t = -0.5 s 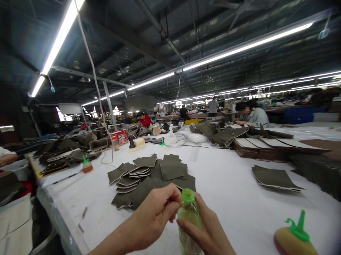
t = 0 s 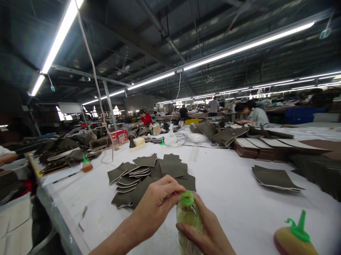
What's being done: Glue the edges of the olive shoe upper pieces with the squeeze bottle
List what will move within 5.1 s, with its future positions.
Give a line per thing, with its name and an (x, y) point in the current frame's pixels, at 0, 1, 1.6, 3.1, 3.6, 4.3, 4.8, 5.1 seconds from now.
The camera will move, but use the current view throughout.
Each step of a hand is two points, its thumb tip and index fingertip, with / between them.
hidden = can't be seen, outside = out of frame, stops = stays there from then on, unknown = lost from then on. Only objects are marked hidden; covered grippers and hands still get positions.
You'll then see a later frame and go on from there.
left hand: (182, 196)/(189, 199) (181, 208)/(186, 212) (179, 212)/(184, 217) (177, 207)/(183, 213) (179, 199)/(181, 206) (176, 202)/(182, 205) (175, 199)/(177, 206) (176, 197)/(177, 205)
right hand: (183, 224)/(181, 197) (183, 216)/(184, 198) (183, 216)/(184, 198) (184, 218)/(187, 195) (192, 241)/(183, 203) (196, 229)/(183, 199) stops

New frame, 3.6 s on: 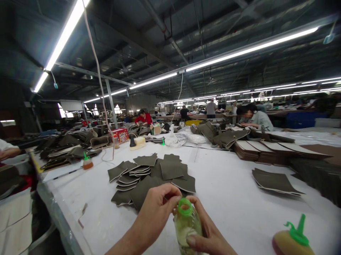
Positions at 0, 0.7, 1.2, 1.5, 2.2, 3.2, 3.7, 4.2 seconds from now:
left hand: (181, 198)/(182, 204) (178, 200)/(183, 204) (177, 198)/(179, 205) (178, 196)/(179, 203) (182, 195)/(182, 202) (189, 208)/(188, 214) (188, 198)/(191, 199) (188, 201)/(192, 207)
right hand: (194, 239)/(185, 202) (197, 227)/(184, 198) (196, 227)/(184, 196) (196, 228)/(183, 198) (183, 206)/(181, 202) (195, 213)/(188, 206) (193, 210)/(190, 202) (190, 206)/(187, 204)

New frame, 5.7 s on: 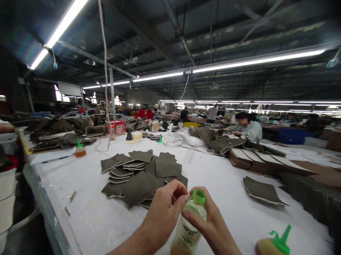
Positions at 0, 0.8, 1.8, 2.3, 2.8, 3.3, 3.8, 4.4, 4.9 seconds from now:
clear plastic bottle with green cap: (190, 224) (205, 216) (208, 228) (206, 232) (203, 230) (210, 231) (208, 233) (210, 232) (207, 230)
left hand: (188, 196)/(188, 201) (171, 228)/(174, 232) (143, 222)/(133, 225) unknown
right hand: (185, 208)/(191, 199) (201, 201)/(207, 189) (194, 204)/(201, 195) (189, 208)/(196, 197) (193, 210)/(195, 195) (192, 210)/(194, 201) (197, 211)/(195, 201) (197, 207)/(199, 197) (198, 203)/(202, 195)

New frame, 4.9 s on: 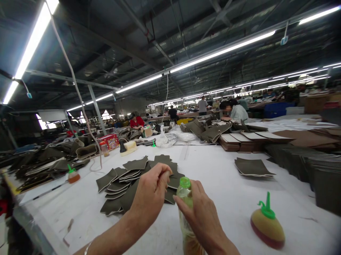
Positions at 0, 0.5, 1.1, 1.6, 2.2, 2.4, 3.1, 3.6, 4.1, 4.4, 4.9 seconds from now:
left hand: (170, 171)/(172, 176) (177, 187)/(177, 192) (181, 190)/(185, 192) (184, 188)/(188, 198) (183, 187)/(188, 195) (181, 188)/(185, 192) (183, 189)/(187, 195) (181, 187)/(185, 194) (185, 188)/(188, 194) (183, 190)/(187, 195) (174, 188)/(177, 193)
right hand: (180, 195)/(183, 187) (179, 192)/(181, 187) (185, 192)/(184, 188) (189, 192)/(187, 187) (189, 191)/(187, 188) (186, 192)/(186, 189) (190, 193)/(186, 188) (186, 191)/(188, 187) (191, 195)/(186, 192) (189, 195)/(185, 191) (183, 193)/(188, 189)

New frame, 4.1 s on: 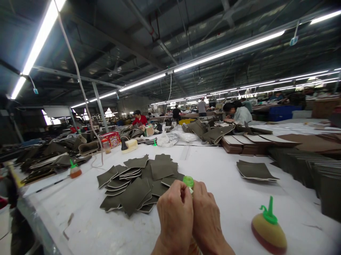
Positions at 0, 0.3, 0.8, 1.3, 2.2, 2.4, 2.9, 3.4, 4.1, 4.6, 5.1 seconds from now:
clear plastic bottle with green cap: (191, 217) (191, 219) (191, 219) (186, 216) stops
left hand: (185, 188)/(188, 194) (183, 190)/(187, 195) (173, 187)/(177, 192) (174, 186)/(178, 189) (172, 188)/(175, 192) (173, 192)/(178, 193) (172, 194)/(180, 196) (171, 191)/(174, 197) (173, 192)/(179, 197) (173, 193)/(179, 194) (161, 180)/(166, 185)
right hand: (190, 195)/(186, 192) (189, 195)/(185, 191) (182, 193)/(188, 189) (176, 193)/(181, 182) (174, 196)/(177, 182) (176, 196)/(178, 181) (176, 198)/(177, 181) (175, 199)/(176, 182) (177, 198)/(178, 181) (177, 196)/(178, 180) (175, 198)/(177, 181)

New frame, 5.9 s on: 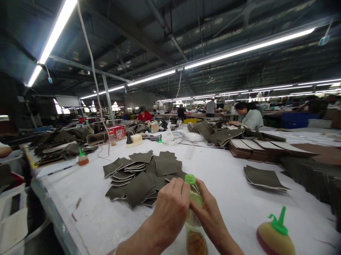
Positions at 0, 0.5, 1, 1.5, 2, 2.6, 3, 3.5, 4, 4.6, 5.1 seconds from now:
clear plastic bottle with green cap: (194, 216) (194, 215) (194, 212) (193, 212) (193, 212) (195, 213) (198, 212) (201, 212) (203, 210) (201, 208) (201, 209)
left hand: (181, 192)/(188, 192) (186, 187)/(188, 193) (179, 179)/(184, 187) (185, 183)/(189, 184) (183, 182)/(188, 187) (184, 181)/(187, 188) (197, 203)/(195, 184) (196, 193)/(195, 190) (196, 182)/(199, 184) (191, 181)/(195, 186) (189, 179)/(192, 184)
right hand: (187, 195)/(189, 179) (186, 195)/(188, 179) (190, 196)/(187, 179) (191, 197)/(188, 179) (189, 197)/(188, 179) (197, 205)/(190, 182) (205, 200)/(194, 179) (206, 188)/(198, 178) (207, 187)/(200, 178) (200, 187)/(196, 176) (199, 187)/(196, 176)

